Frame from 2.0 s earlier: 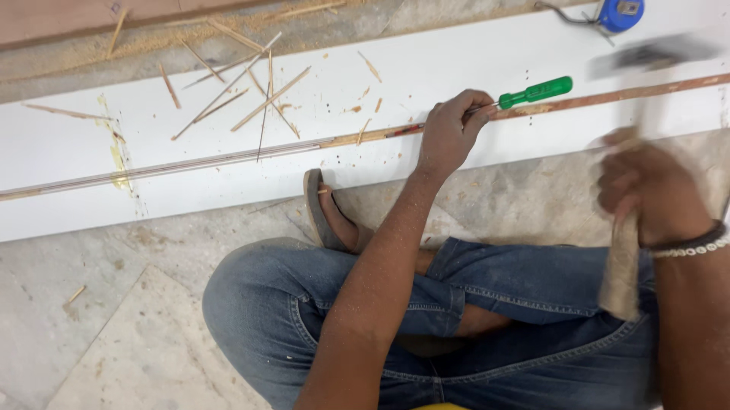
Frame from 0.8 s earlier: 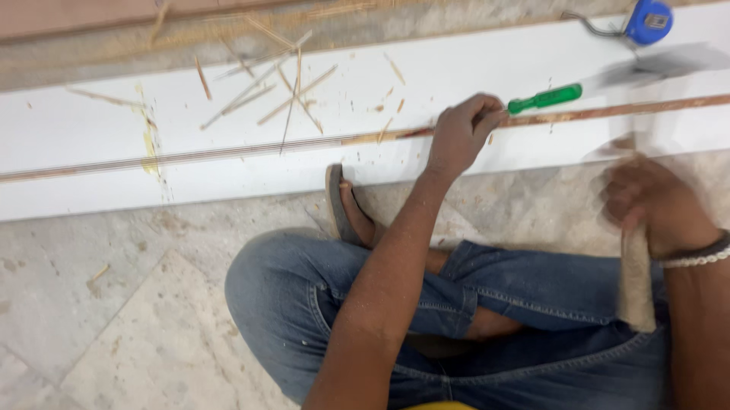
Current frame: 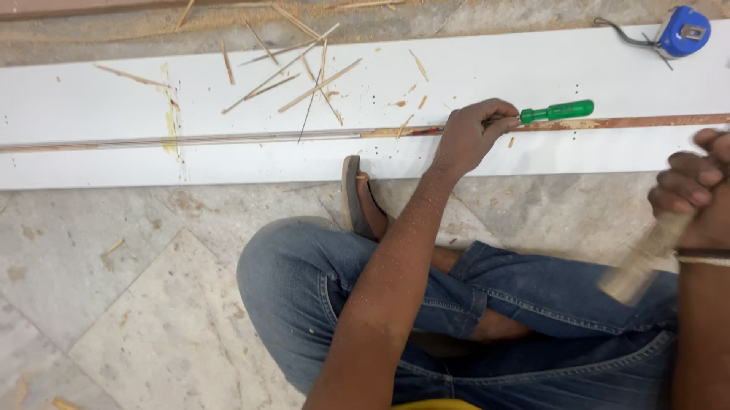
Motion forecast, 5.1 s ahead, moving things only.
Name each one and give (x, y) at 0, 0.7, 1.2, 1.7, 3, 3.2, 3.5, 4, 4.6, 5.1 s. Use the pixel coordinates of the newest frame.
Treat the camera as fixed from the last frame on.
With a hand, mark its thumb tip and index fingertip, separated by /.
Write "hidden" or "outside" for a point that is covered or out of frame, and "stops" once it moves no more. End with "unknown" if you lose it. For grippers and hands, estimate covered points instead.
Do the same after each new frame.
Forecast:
green-handled screwdriver: (517, 117) (419, 4) (595, 159) (570, 129) (558, 135) (559, 133) (564, 128) (565, 124) (553, 117) (542, 116)
hammer with wooden handle: (688, 199) (706, 192) outside (724, 215) (725, 218) outside (685, 219) outside outside (656, 215)
left hand: (515, 122)/(513, 114) (425, 18)/(420, 31) (598, 149)/(581, 149) (584, 139)/(558, 141) (549, 142)/(540, 139) (560, 138)/(540, 137) (566, 134)/(551, 135) (558, 131)/(546, 131) (549, 122)/(539, 122) (541, 123)/(531, 120)
right hand: (675, 156)/(659, 146) (715, 166)/(694, 160) outside outside/(710, 194) (724, 205)/(705, 193) outside/(716, 218) (716, 221)/(694, 216) outside/(720, 189) (729, 188)/(708, 179) (660, 197)/(641, 194)

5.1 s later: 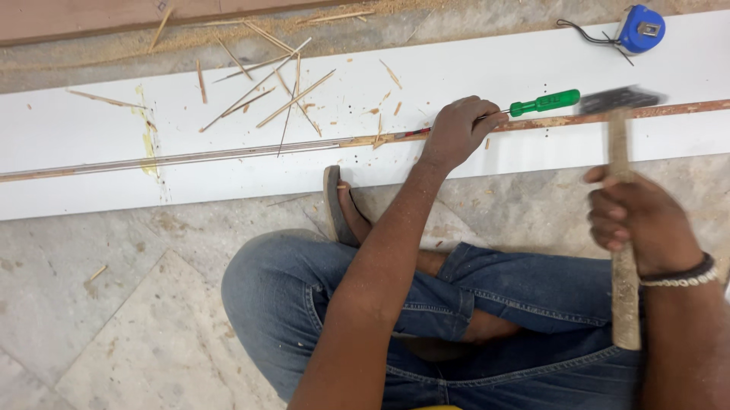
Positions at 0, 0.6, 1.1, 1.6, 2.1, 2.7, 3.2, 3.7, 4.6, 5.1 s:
green-handled screwdriver: (505, 112) (517, 112) (514, 114) (546, 129) (545, 122) (534, 124) (528, 120) (529, 119) (514, 114) (511, 117)
hammer with wooden handle: (620, 199) (680, 207) (697, 224) (693, 220) (689, 218) (690, 205) (630, 209) (685, 204) (625, 204) (610, 204)
left hand: (505, 119)/(496, 117) (523, 124)/(508, 122) (517, 120)/(501, 122) (564, 137)/(560, 121) (564, 132)/(554, 122) (556, 130)/(544, 123) (549, 126)/(537, 117) (549, 126)/(538, 117) (536, 121)/(526, 111) (531, 124)/(519, 116)
right hand: (623, 182)/(605, 180) (685, 185)/(668, 178) (720, 179)/(706, 185) (712, 184)/(694, 188) (701, 180)/(685, 183) (662, 184)/(646, 181) (639, 193)/(624, 191) (670, 183)/(651, 181) (645, 187)/(624, 183) (626, 185)/(613, 189)

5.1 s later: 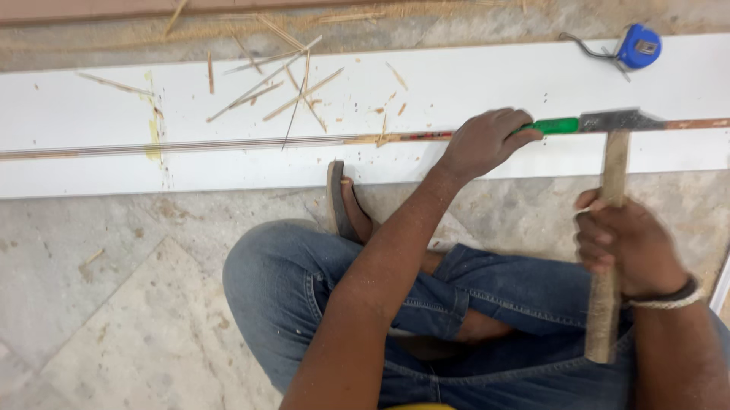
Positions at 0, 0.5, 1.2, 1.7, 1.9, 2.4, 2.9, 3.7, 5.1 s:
green-handled screwdriver: (519, 129) (514, 126) (508, 128) (505, 136) (505, 137) (501, 135) (492, 130) (490, 139) (500, 133)
hammer with wooden handle: (610, 216) (599, 210) (604, 211) (649, 204) (661, 204) (628, 233) (623, 211) (617, 214) (574, 214)
left hand: (538, 136)/(526, 128) (535, 134)/(520, 126) (525, 134)/(511, 128) (541, 149)/(518, 136) (538, 138)/(510, 138) (524, 134)/(508, 129) (519, 124)/(498, 129) (510, 141)/(497, 133) (523, 132)/(507, 126)
right hand: (626, 200)/(614, 203) (614, 196)/(601, 193) (602, 196)/(588, 195) (650, 193)/(637, 193) (659, 197)/(645, 202) (627, 224)/(610, 223) (591, 206)/(580, 201) (594, 208)/(573, 198) (590, 200)/(570, 199)

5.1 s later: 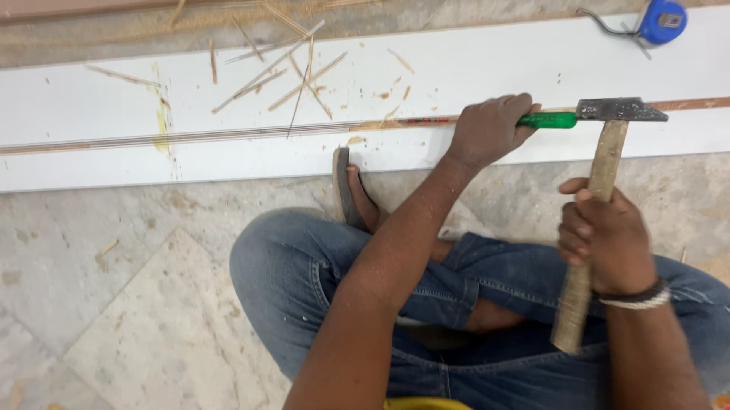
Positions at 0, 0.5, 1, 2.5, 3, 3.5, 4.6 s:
green-handled screwdriver: (514, 120) (509, 117) (507, 114) (498, 108) (502, 101) (504, 101) (501, 107)
hammer with wooden handle: (594, 205) (592, 202) (597, 205) (585, 181) (662, 184) (657, 205) (656, 183)
left hand: (540, 117)/(523, 112) (537, 112)/(517, 112) (532, 106)/(513, 107) (517, 104)/(504, 98) (529, 89)/(513, 90) (526, 88)/(509, 91) (526, 94)/(507, 97)
right hand: (612, 190)/(590, 189) (584, 192)/(571, 187) (583, 193)/(571, 190) (583, 170)/(574, 176) (672, 163)/(660, 180) (664, 158)/(650, 182) (672, 162)/(647, 170)

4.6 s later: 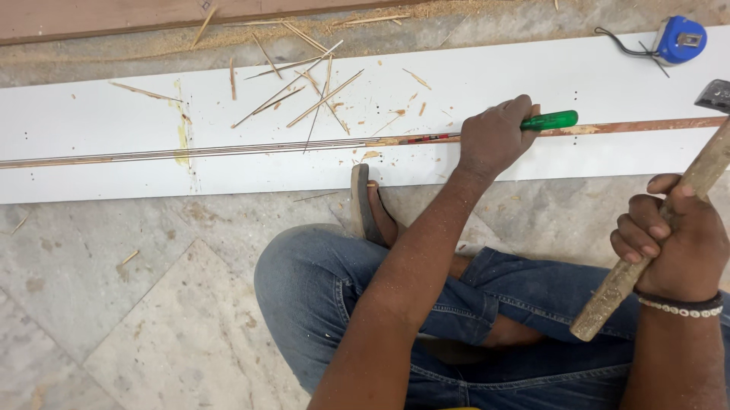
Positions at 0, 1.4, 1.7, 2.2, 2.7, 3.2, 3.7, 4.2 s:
green-handled screwdriver: (516, 125) (507, 126) (506, 127) (498, 124) (501, 118) (506, 120) (504, 119) (498, 116)
hammer with wooden handle: (674, 205) (631, 197) (638, 197) (603, 204) (667, 198) (656, 195) (607, 193) (601, 185)
left hand: (541, 113)/(522, 116) (533, 118)/(515, 119) (532, 116)/(514, 117) (524, 119)/(508, 118) (525, 108)/(508, 111) (528, 114)/(514, 112) (525, 113)/(510, 112) (523, 110)/(511, 104)
right hand: (690, 184)/(665, 191) (614, 195)/(595, 197) (622, 183)/(598, 189) (605, 185)/(585, 194) (678, 186)/(650, 193) (655, 183)/(626, 191) (591, 184)/(571, 191) (603, 171)/(580, 180)

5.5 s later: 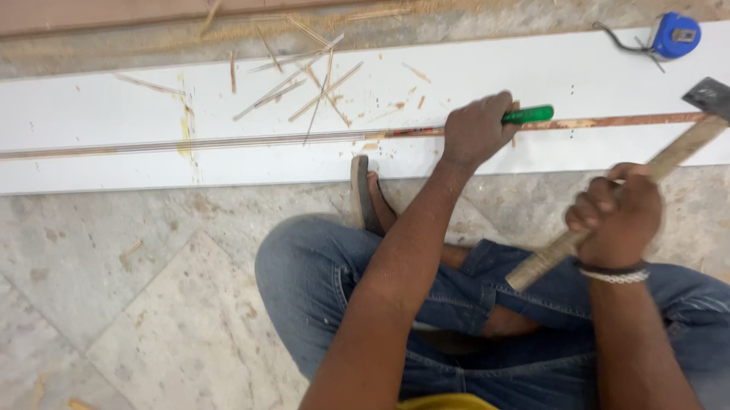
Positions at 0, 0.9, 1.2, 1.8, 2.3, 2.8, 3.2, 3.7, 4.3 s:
green-handled screwdriver: (496, 118) (506, 115) (505, 115) (492, 122) (442, 73) (443, 150) (463, 178) (450, 162) (432, 141)
hammer with wooden handle: (634, 186) (580, 189) (579, 196) (589, 192) (592, 200) (639, 217) (704, 219) outside (722, 222)
left hand: (517, 117)/(504, 112) (529, 113)/(516, 107) (527, 112)/(514, 106) (514, 116)/(504, 112) (455, 66)/(444, 67) (445, 193)/(447, 141) (472, 212)/(469, 170) (475, 230)/(478, 198) (454, 165)/(447, 142)
right hand: (612, 173)/(589, 181) (597, 172)/(575, 180) (588, 174)/(569, 182) (586, 178)/(570, 184) (597, 172)/(578, 179) (636, 180)/(610, 185) (700, 197)/(666, 200) outside/(725, 230) outside/(708, 182)

